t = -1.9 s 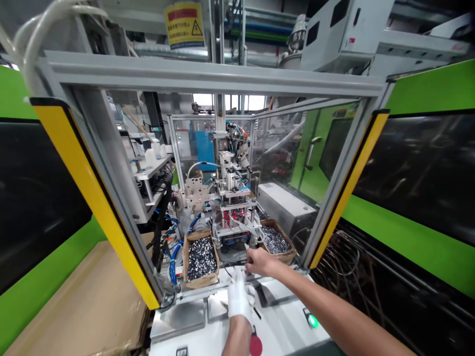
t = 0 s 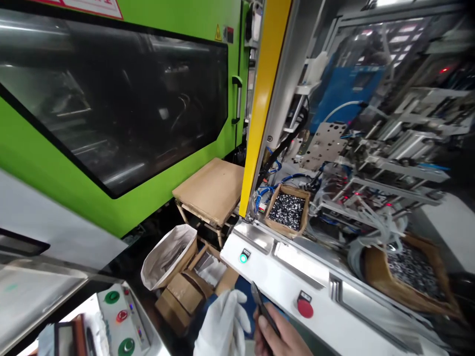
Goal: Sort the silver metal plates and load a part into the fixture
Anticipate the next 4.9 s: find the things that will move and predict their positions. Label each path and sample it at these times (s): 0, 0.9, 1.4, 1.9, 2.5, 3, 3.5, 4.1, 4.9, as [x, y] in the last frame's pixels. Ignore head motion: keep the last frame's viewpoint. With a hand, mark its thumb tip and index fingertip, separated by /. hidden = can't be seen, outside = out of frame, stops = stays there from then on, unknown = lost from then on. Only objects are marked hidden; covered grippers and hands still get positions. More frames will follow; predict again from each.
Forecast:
slim black hand tool: hidden [263, 322] [265, 324] [263, 327] [275, 336] [276, 341] [274, 342] [275, 339] [279, 344]
left hand: [234, 294]/[241, 297] [244, 300]/[250, 299] [246, 302]/[250, 304] [245, 294]/[247, 303] [252, 306]/[258, 303] [256, 311]/[259, 302] [255, 313]/[257, 304] [266, 314]/[264, 303] [263, 312]/[268, 307]

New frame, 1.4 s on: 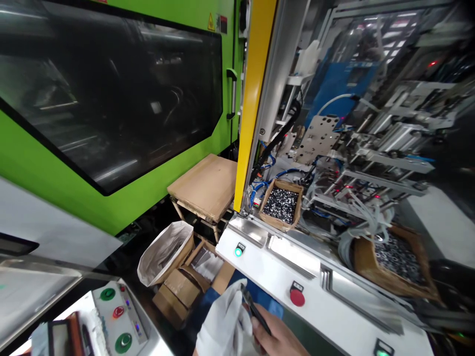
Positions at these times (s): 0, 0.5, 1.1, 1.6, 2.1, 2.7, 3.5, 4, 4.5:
slim black hand tool: [258, 313] [256, 316] [266, 324] [268, 328] [266, 330] [267, 327] [271, 331] stops
left hand: [239, 294]/[244, 295] [239, 286]/[241, 295] [245, 297]/[251, 294] [249, 302]/[252, 293] [248, 304]/[250, 295] [257, 304]/[257, 293] [256, 302]/[261, 298] [267, 316]/[270, 336] [264, 310]/[272, 333]
right hand: [251, 317]/[244, 305] [250, 315]/[247, 323] [263, 327]/[256, 347] [262, 330]/[256, 343] [259, 334]/[252, 345] [260, 337]/[254, 324] [261, 326]/outside [260, 332]/[259, 352] [256, 333]/[255, 351]

